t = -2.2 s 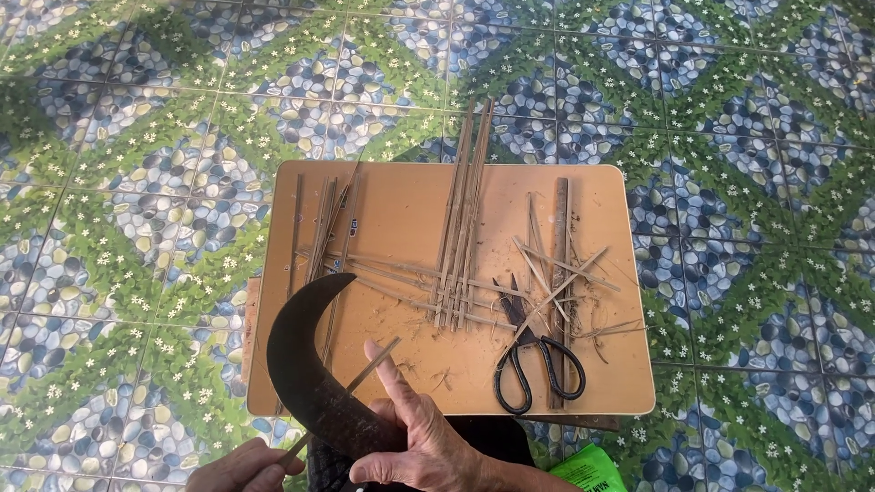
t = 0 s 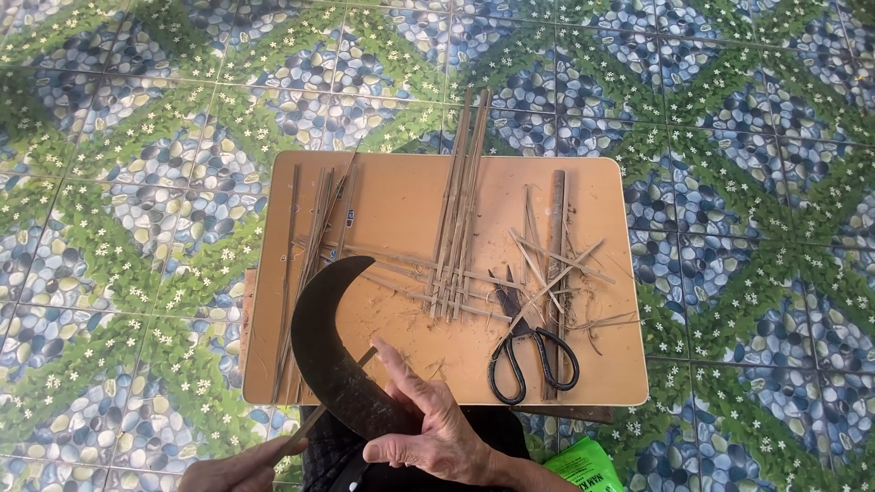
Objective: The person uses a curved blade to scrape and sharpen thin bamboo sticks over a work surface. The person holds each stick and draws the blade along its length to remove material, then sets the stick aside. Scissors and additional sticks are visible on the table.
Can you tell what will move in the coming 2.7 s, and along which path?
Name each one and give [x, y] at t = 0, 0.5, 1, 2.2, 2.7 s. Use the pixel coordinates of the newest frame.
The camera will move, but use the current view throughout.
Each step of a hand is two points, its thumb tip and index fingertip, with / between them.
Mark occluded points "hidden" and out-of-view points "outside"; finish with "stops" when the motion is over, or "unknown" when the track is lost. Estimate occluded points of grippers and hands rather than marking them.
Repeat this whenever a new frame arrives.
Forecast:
curved dark blade: [328, 366] [357, 342] [379, 340] [360, 336] [379, 334]
thin flat bamboo stick: hidden hidden hidden [270, 413] [269, 383]
right hand: [365, 451]/[379, 338] [378, 415]/[372, 333] [394, 386]/[376, 327] [366, 367]/[355, 366] [398, 358]/[363, 312]

